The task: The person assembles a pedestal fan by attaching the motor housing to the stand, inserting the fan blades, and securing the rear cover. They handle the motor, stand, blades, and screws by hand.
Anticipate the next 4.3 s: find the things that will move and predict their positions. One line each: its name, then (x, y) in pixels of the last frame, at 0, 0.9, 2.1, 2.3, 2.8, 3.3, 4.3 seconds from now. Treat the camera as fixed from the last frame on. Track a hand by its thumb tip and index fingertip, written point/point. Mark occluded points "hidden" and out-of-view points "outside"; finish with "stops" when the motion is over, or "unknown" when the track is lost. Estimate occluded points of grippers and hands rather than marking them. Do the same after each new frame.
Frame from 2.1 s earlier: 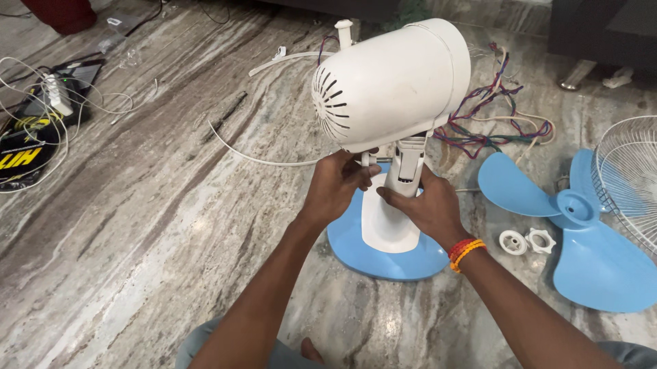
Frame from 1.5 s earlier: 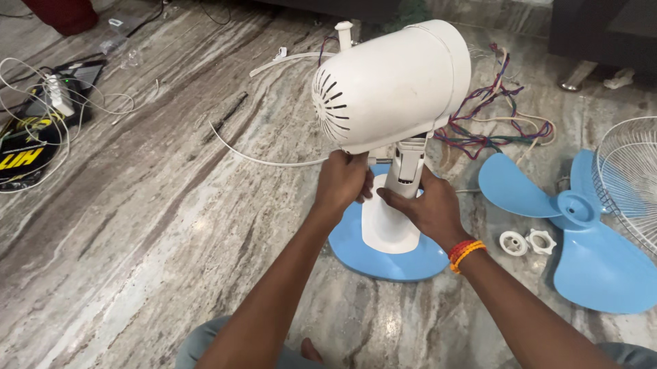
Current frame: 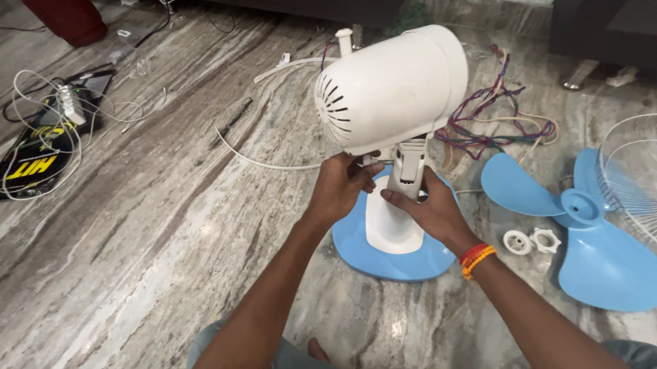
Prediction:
white fan motor housing: (391, 89) (383, 92) (385, 93) (387, 93) (383, 110) (382, 110) (387, 66)
bolt with white knob: (372, 161) (376, 163) (367, 163) (370, 165) (348, 160) (361, 175) (379, 173)
left hand: (380, 167)/(375, 161) (371, 151)/(376, 160) (380, 164)/(377, 157) (376, 171)/(374, 159) (330, 150)/(348, 168) (345, 162)/(361, 174) (365, 165)/(378, 174)
right hand: (386, 195)/(402, 175) (392, 155)/(391, 140) (393, 155)/(396, 145) (393, 155)/(403, 146) (410, 130)/(399, 141) (407, 126)/(397, 140) (425, 106)/(409, 114)

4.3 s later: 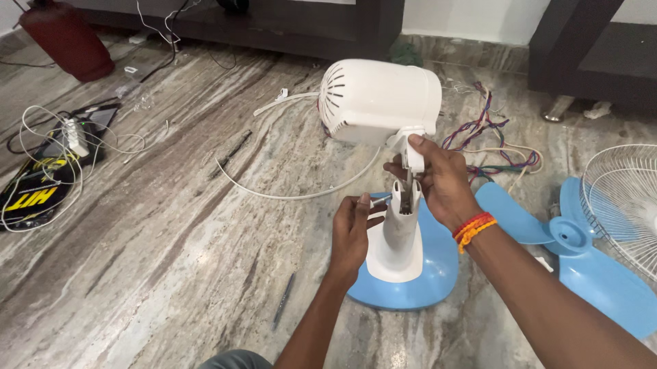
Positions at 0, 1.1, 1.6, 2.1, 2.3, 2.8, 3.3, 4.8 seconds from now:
white fan motor housing: (380, 101) (355, 135) (343, 139) (314, 165) (299, 181) (306, 228) (304, 245) (313, 249)
white fan stand with blue base: (397, 251) (397, 251) (402, 264) (448, 270) (498, 244) (516, 228) (501, 229) (454, 211)
bolt with white knob: (376, 202) (389, 204) hidden hidden hidden hidden hidden hidden
left hand: (362, 194)/(375, 202) (393, 157)/(393, 164) (377, 175)/(380, 160) (338, 189)/(349, 179) (326, 201)/(336, 191) (327, 241)/(337, 232) (322, 252)/(337, 244) (329, 256)/(335, 260)
right hand: (417, 139)/(402, 146) (390, 183)/(399, 160) (378, 238)/(398, 192) (384, 233)/(402, 197) (390, 236)/(396, 201) (397, 260)/(387, 226) (393, 264)/(376, 235) (403, 287)/(387, 258)

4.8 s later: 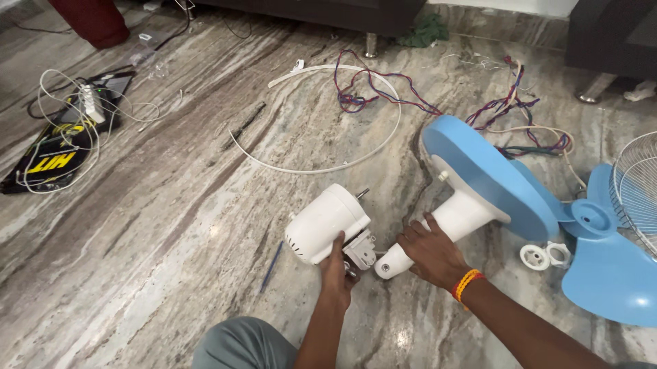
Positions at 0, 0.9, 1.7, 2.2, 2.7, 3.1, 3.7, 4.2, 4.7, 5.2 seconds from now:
white fan motor housing: (326, 224) (345, 208) stops
white fan stand with blue base: (474, 193) (463, 187) (469, 186) (456, 182) (457, 207) (449, 201) (480, 198) (455, 205) (419, 200) (434, 185)
bolt with white knob: hidden (422, 306) (504, 275) (549, 276) stops
left hand: (342, 233)/(348, 238) (390, 253)/(401, 260) (430, 247)/(412, 220) (434, 239)/(416, 210) (403, 253)/(413, 213) (393, 246)/(406, 210) (473, 188)/(439, 166) (404, 203)/(404, 164) (372, 193)/(372, 167) (384, 166)/(383, 160)
right hand: (415, 268)/(400, 239) (408, 297)/(406, 274) (490, 279)/(493, 277) (510, 274)/(516, 284) (516, 274)/(512, 265) (512, 272)/(512, 263) (507, 272)/(509, 265) (513, 274)/(512, 267) (499, 278)/(499, 271) (429, 249)/(435, 235)

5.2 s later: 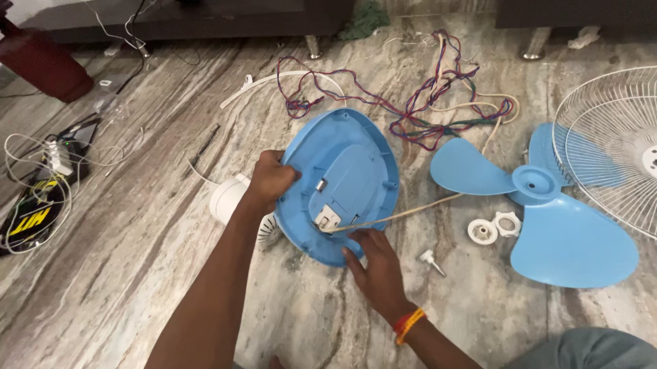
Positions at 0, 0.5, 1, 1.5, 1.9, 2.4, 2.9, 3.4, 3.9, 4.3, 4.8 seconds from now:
white fan motor housing: (234, 205) (234, 205) (234, 205) (234, 205) (234, 205) (234, 205) (234, 205) (238, 211) (242, 206) (240, 232) (242, 263)
white fan stand with blue base: (338, 187) (342, 161) (342, 159) (342, 158) (342, 163) (343, 163) (341, 169) (316, 174) (306, 165) (329, 172) (355, 174)
cream power cord: (397, 215) (392, 213) (389, 219) (392, 216) (407, 213) (416, 215) (411, 222) (396, 241) stops
left hand: (298, 175)/(299, 167) (303, 145)/(302, 149) (303, 142)/(303, 147) (306, 143)/(304, 149) (303, 145)/(305, 147) (302, 150)/(305, 151) (298, 159)/(303, 159) (257, 173)/(232, 174) (263, 192)/(201, 200) (250, 225)/(197, 219) (246, 266)/(215, 228)
right hand: (345, 251)/(350, 236) (333, 209)/(336, 208) (330, 207)/(337, 210) (334, 207)/(339, 204) (365, 214)/(366, 212) (368, 216)/(367, 212) (383, 231)/(380, 219) (275, 226)/(297, 189) (307, 230)/(312, 215) (357, 220)/(371, 212) (416, 205)/(437, 202)

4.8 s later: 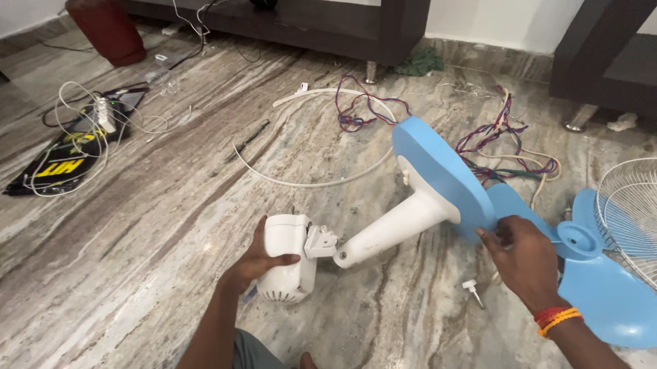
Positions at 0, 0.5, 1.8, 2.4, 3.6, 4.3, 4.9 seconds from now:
white fan motor housing: (287, 257) (288, 259) (300, 264) (304, 268) (326, 256) (317, 244) (353, 255)
white fan stand with blue base: (431, 193) (401, 206) stops
left hand: (298, 260)/(266, 217) (296, 268)/(279, 214) (311, 275)/(299, 234) (317, 265)/(300, 240) (324, 260)/(292, 255) (305, 249)/(287, 246) (328, 259)/(316, 238)
right hand: (481, 233)/(501, 234) (363, 258)/(373, 261) (319, 289)/(334, 270) (335, 306)/(348, 276) (349, 288)/(366, 287) (375, 237)/(384, 250) (396, 241)/(384, 240)

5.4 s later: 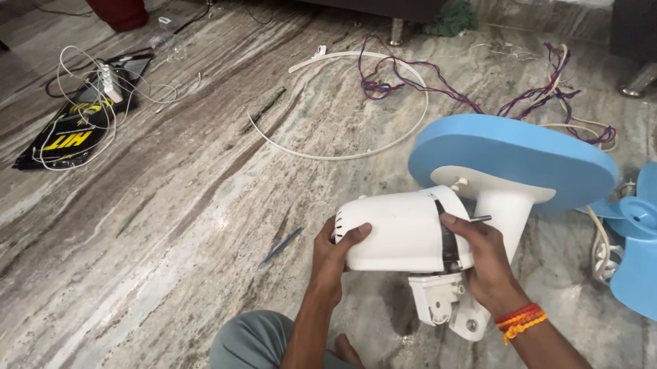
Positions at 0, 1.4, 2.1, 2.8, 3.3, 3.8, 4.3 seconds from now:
white fan motor housing: (402, 232) (406, 243) (415, 244) (411, 248) (416, 256) (436, 263) (416, 264)
left hand: (366, 230)/(351, 215) (369, 236)/(352, 217) (376, 243)/(355, 216) (361, 239)/(352, 227) (368, 245)/(357, 221) (403, 255)/(382, 224) (370, 236)/(370, 235)
right hand: (449, 221)/(439, 219) (460, 229)/(452, 224) (472, 231)/(462, 224) (465, 236)/(457, 231) (467, 257)/(475, 228) (498, 265)/(491, 248) (468, 259)/(473, 240)

